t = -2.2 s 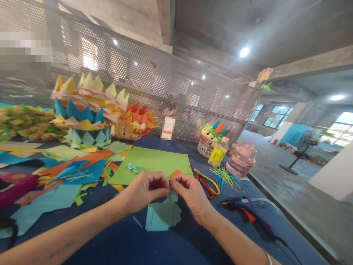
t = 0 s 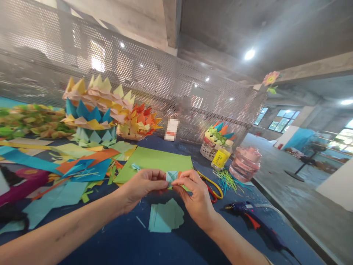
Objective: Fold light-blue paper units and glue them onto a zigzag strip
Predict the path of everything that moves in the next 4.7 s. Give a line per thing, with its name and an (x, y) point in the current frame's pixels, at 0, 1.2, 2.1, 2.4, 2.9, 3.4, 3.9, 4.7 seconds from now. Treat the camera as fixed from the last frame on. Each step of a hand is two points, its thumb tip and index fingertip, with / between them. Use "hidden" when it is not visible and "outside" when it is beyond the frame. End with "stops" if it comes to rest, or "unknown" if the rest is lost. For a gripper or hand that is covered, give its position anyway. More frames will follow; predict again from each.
left hand: (173, 183)/(170, 185) (176, 184)/(169, 191) (176, 187)/(170, 193) (173, 180)/(166, 183) (173, 184)/(170, 187) (174, 187)/(168, 189) (172, 183)/(168, 186) (174, 183)/(166, 191)
right hand: (175, 185)/(170, 184) (176, 184)/(180, 179) (170, 188)/(176, 194) (179, 176)/(178, 174) (175, 181)/(179, 181) (176, 183)/(173, 181) (173, 184)/(172, 181) (173, 185)/(174, 186)

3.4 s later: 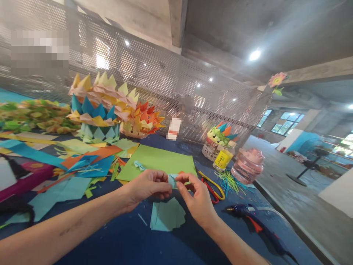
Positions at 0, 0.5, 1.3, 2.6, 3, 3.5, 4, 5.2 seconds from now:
left hand: (177, 186)/(171, 188) (175, 183)/(171, 185) (177, 183)/(168, 190) (175, 180)/(173, 186) (173, 180)/(171, 184) (174, 175)/(166, 184) (179, 185)/(170, 193) (180, 188)/(173, 193)
right hand: (178, 182)/(175, 181) (176, 184)/(175, 180) (175, 185)/(176, 185) (179, 185)/(174, 183) (178, 185)/(173, 183) (181, 184)/(180, 173) (172, 190)/(181, 174) (179, 182)/(186, 177)

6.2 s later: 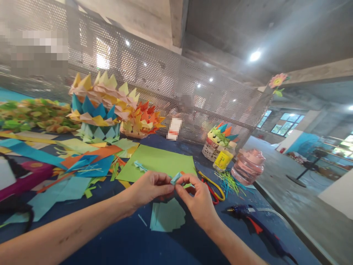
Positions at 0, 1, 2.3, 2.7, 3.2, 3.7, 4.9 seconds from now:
left hand: (178, 187)/(173, 192) (177, 184)/(171, 192) (173, 181)/(167, 189) (178, 191)/(172, 195) (179, 185)/(170, 193) (177, 187)/(171, 194) (175, 184)/(168, 193)
right hand: (177, 184)/(176, 186) (177, 186)/(174, 186) (176, 187)/(175, 183) (177, 183)/(177, 185) (177, 185)/(175, 184) (177, 187)/(176, 187) (175, 184)/(181, 176)

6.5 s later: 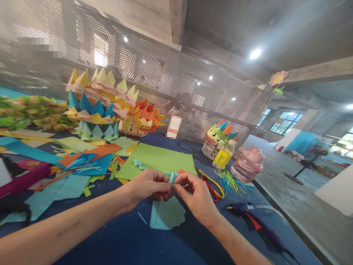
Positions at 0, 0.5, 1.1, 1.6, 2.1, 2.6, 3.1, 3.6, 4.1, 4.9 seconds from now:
light-blue folded paper unit: (172, 179) (173, 178) (175, 178) (177, 177) (180, 179) (176, 179) (177, 179) (174, 177) (176, 179) (173, 178)
left hand: (178, 187)/(171, 192) (175, 186)/(172, 191) (176, 183)/(173, 191) (177, 181)/(170, 190) (179, 183)/(171, 192) (177, 181)/(168, 188) (176, 181)/(174, 182) (175, 173)/(169, 180) (177, 176)/(173, 181) (173, 179)/(170, 171)
right hand: (175, 185)/(175, 185) (176, 186)/(175, 186) (178, 188)/(173, 189) (177, 182)/(182, 170) (175, 184)/(183, 173) (181, 173)/(179, 180) (182, 174)/(180, 179) (180, 174)/(178, 177) (181, 174)/(178, 183) (178, 179)/(180, 177)

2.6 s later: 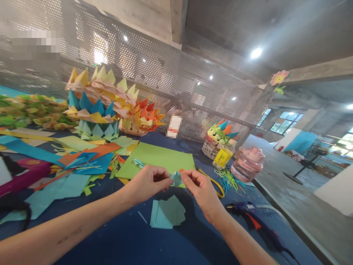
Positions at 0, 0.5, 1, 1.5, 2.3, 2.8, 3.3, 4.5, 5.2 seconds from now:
left hand: (177, 180)/(169, 187) (177, 180)/(174, 181) (176, 172)/(170, 180) (177, 176)/(173, 180) (173, 179)/(170, 170) (173, 180)/(174, 177) (177, 180)/(176, 176) (174, 180)/(171, 179) (174, 179)/(170, 180)
right hand: (182, 173)/(180, 180) (182, 173)/(180, 179) (180, 174)/(179, 177) (181, 174)/(178, 182) (178, 178)/(181, 177) (177, 181)/(173, 178) (178, 181)/(177, 183) (179, 179)/(175, 177) (177, 182)/(176, 180)

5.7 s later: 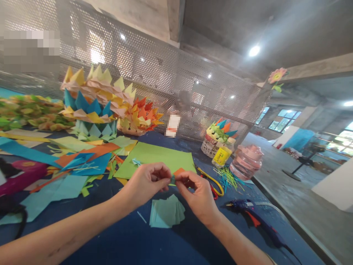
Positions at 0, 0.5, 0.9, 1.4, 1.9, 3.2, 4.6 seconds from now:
left hand: (174, 181)/(171, 179) (175, 176)/(172, 179) (176, 178)/(171, 176) (172, 180)/(173, 176) (174, 179)/(173, 173) (168, 169)/(164, 180) (154, 172)/(169, 174)
right hand: (176, 182)/(174, 182) (178, 184)/(173, 185) (177, 185)/(171, 184) (172, 183)/(174, 187) (175, 182)/(176, 188) (178, 178)/(179, 186) (251, 221)/(259, 229)

